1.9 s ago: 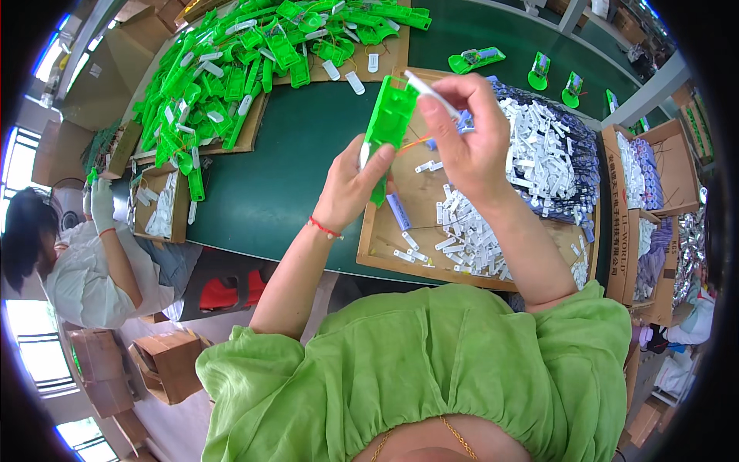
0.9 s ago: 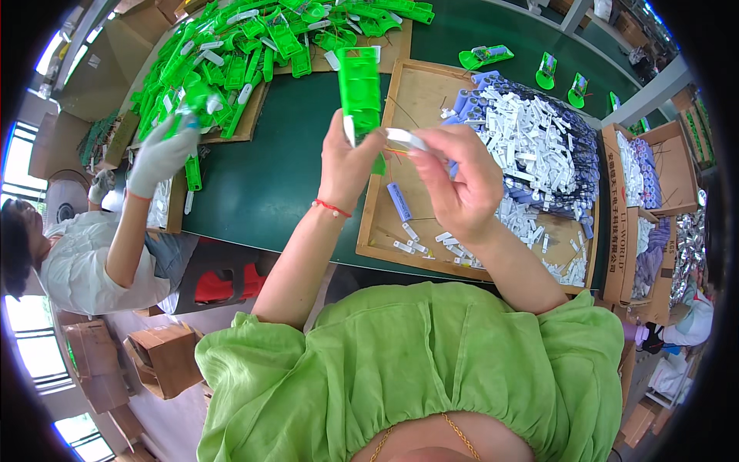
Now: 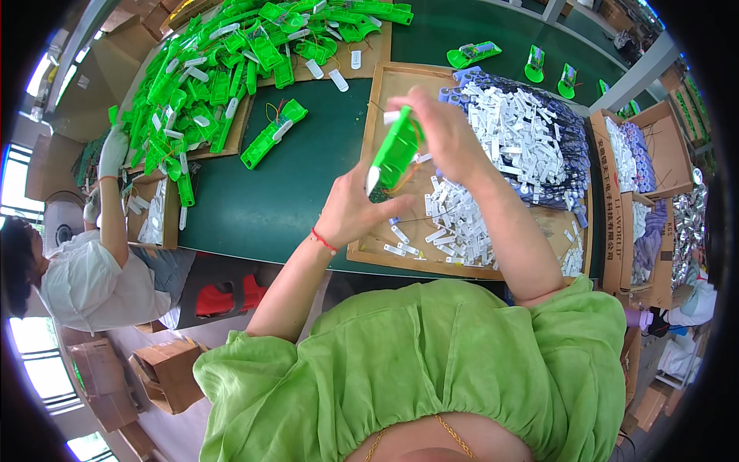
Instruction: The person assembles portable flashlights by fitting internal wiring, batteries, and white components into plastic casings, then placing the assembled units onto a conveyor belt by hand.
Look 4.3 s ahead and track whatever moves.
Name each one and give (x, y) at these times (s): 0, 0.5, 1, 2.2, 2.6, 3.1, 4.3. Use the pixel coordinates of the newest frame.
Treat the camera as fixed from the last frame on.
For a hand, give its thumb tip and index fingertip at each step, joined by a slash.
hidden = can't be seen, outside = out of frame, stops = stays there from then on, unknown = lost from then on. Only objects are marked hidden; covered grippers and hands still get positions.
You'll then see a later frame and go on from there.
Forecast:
green flashlight casing with wired white cover: (396, 152) (399, 167) (361, 128) (357, 148) (359, 166) (309, 172) (381, 167)
purple cylindrical battery: (394, 217) (394, 217) (394, 217) (367, 145) (359, 142) (304, 158) (377, 146)
left hand: (404, 198)/(391, 171) (394, 212)/(387, 186) (364, 147)/(358, 118) (372, 169)/(354, 133) (373, 169)/(373, 148) (299, 162)/(322, 164) (371, 151)/(368, 148)
right hand: (408, 100)/(402, 100) (399, 93)/(390, 139) (372, 123)/(385, 127) (361, 154)/(375, 125) (361, 155)/(365, 129) (404, 175)/(407, 171) (373, 108)/(388, 115)

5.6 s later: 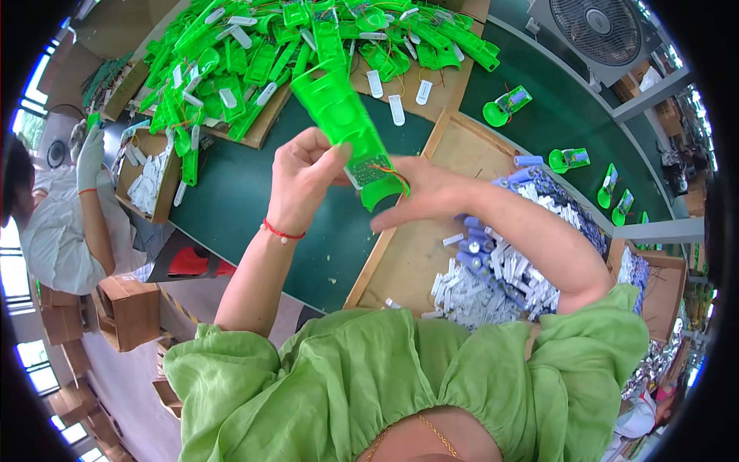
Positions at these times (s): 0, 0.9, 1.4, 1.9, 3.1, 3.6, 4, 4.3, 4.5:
green flashlight casing with wired white cover: (350, 133) (400, 197) (430, 253) (405, 209) (371, 191) (362, 214) (370, 225) stops
purple cylindrical battery: hidden (468, 230) (468, 230) (468, 230) (397, 213) (362, 195) (373, 204) stops
left hand: (346, 144)/(350, 142) (401, 254)/(398, 221) (409, 296)/(411, 262) (412, 287)/(405, 209) (377, 224)/(377, 192) (361, 210)/(371, 216) (371, 219)/(381, 223) (368, 220)/(379, 223) (375, 225)/(383, 222)
right hand: (380, 229)/(367, 179) (487, 218)/(495, 200) (484, 234)/(436, 203) (506, 209)/(475, 193) (392, 215)/(419, 198) (442, 176)/(442, 167) (464, 179)/(459, 176) (456, 193)/(450, 187) (448, 198)/(446, 182)

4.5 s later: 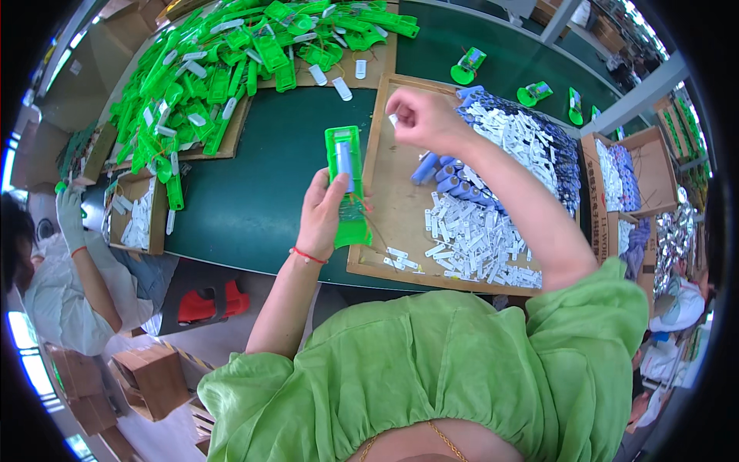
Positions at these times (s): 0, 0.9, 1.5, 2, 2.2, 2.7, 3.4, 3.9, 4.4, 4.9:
green flashlight casing with wired white cover: (348, 185) (395, 163) (449, 71) (464, 63) stops
green flashlight casing with wired white cover: (271, 52) (271, 52) (260, 54) (265, 66) (293, 76) (328, 104) (362, 142) (392, 160) (396, 185) (367, 140)
purple cylindrical battery: (344, 164) (399, 146) (452, 58) (467, 57) stops
left hand: (344, 173)/(353, 174) (398, 163)/(395, 145) (273, 67)/(255, 68) (243, 55)/(249, 55) (257, 82)/(284, 72) (303, 113)/(340, 103) (376, 168)/(370, 150) (399, 209)/(383, 182) (372, 230)/(369, 201) (364, 160)/(355, 133)
right hand: (403, 137)/(396, 126) (402, 106)/(407, 105) (450, 37)/(455, 37) (299, 141)/(287, 114) (300, 151)/(300, 155) (336, 193)/(332, 174) (444, 97)/(440, 86) (390, 119)/(408, 78) (403, 108)/(390, 161) (369, 157)/(380, 163)

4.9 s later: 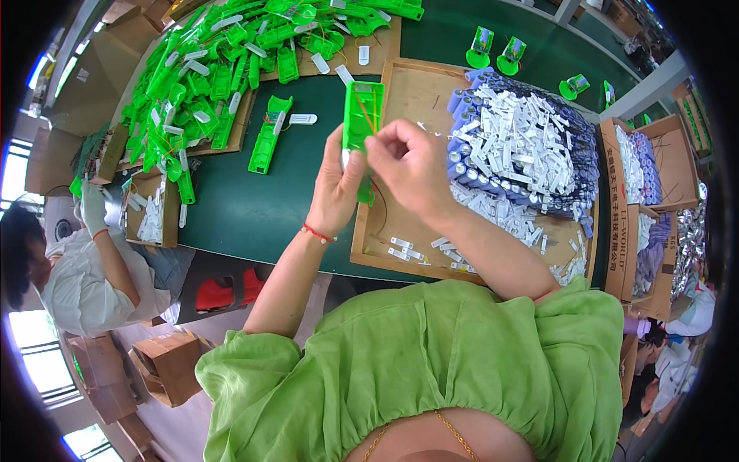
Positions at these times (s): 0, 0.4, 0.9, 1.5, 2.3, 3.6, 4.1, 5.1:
green flashlight casing with wired white cover: (363, 129) (332, 139) (363, 144) (352, 182) (341, 147) (457, 53) (472, 46) (472, 46)
green flashlight casing with wired white cover: (270, 135) (270, 135) (270, 135) (270, 135) (270, 135) (274, 133) (317, 72) (335, 103)
purple cylindrical battery: hidden hidden (375, 133) (352, 171) (346, 142) (466, 46) (479, 41) (479, 41)
small white plastic strip: hidden hidden hidden (422, 126) (374, 105) hidden hidden hidden
left hand: (363, 150)/(356, 122) (341, 150)/(338, 135) (377, 167)/(358, 135) (349, 190)/(354, 180) (353, 162)/(351, 146) (255, 143)/(230, 132) (275, 60)/(313, 55) (304, 116)/(348, 116)
right hand: (369, 147)/(380, 152) (404, 158)/(407, 156) (357, 134)/(387, 110) (350, 161)/(351, 132) (398, 126)/(402, 122) (459, 21)/(466, 21) (330, 136)/(339, 140) (445, 27)/(441, 13)

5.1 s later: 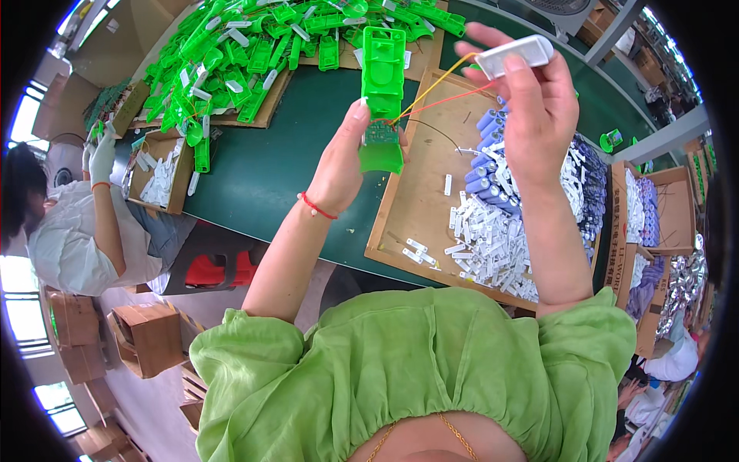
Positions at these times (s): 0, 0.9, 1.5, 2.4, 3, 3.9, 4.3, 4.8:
green flashlight casing with wired white cover: (382, 98) (415, 105) (432, 125) (420, 118) (383, 99) (396, 108) (409, 123) (399, 117)
left hand: (355, 103)/(394, 112) (417, 136)/(426, 123) (434, 175)/(430, 156) (412, 145)/(409, 109) (390, 122)/(391, 108) (381, 142)/(381, 115) (401, 155)/(393, 120) (398, 149)/(402, 129)
right hand: (516, 55)/(511, 41) (475, 16)/(465, 16) (456, 89)/(467, 68) (422, 120)/(434, 129) (396, 191)/(405, 193) (404, 149)/(416, 138) (401, 132)/(411, 142) (406, 175)/(417, 175)

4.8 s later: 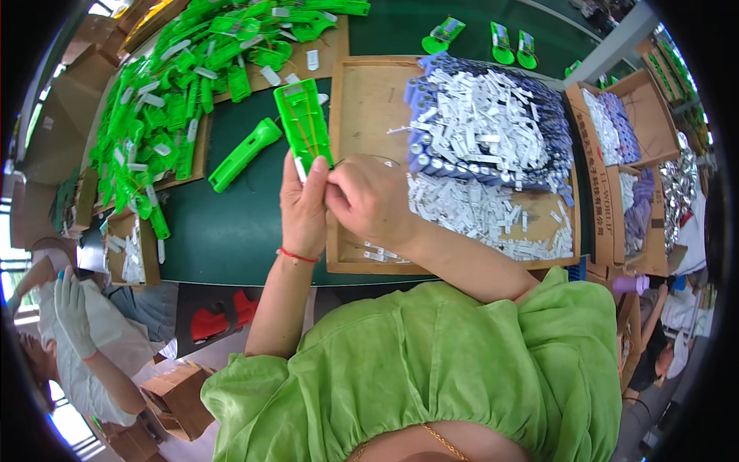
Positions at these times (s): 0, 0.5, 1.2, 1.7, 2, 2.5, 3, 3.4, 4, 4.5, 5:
green flashlight casing with wired white cover: (443, 35) (443, 35) (443, 35) (443, 35) (443, 35) (443, 35) (443, 35) (443, 35) (469, 43) (489, 34) (485, 50)
green flashlight casing with wired white cover: (305, 129) (305, 140) (320, 147) (329, 157) (315, 160) (335, 153) (348, 149) (363, 170) (318, 135) (332, 131) (326, 142)
purple cylindrical battery: hidden hidden hidden (421, 168) (419, 170) (406, 149) (406, 77) (365, 162) (312, 127) (333, 117) (323, 124)
left hand: (318, 160)/(317, 138) (310, 153)/(318, 148) (326, 160)/(327, 143) (338, 171)/(330, 144) (321, 172)/(319, 150) (343, 171)/(332, 144) (361, 169)/(348, 137) (368, 169)/(360, 138) (315, 125)/(325, 121) (337, 118)/(339, 107) (331, 128)/(327, 117)
right hand: (334, 184)/(343, 180) (406, 162)/(404, 126) (420, 165)/(420, 157) (434, 168)/(423, 150) (433, 162)/(427, 159) (399, 161)/(401, 139) (420, 70)/(447, 45) (359, 145)/(368, 125) (467, 41)/(462, 39) (486, 62)/(482, 60) (483, 29)/(478, 24)

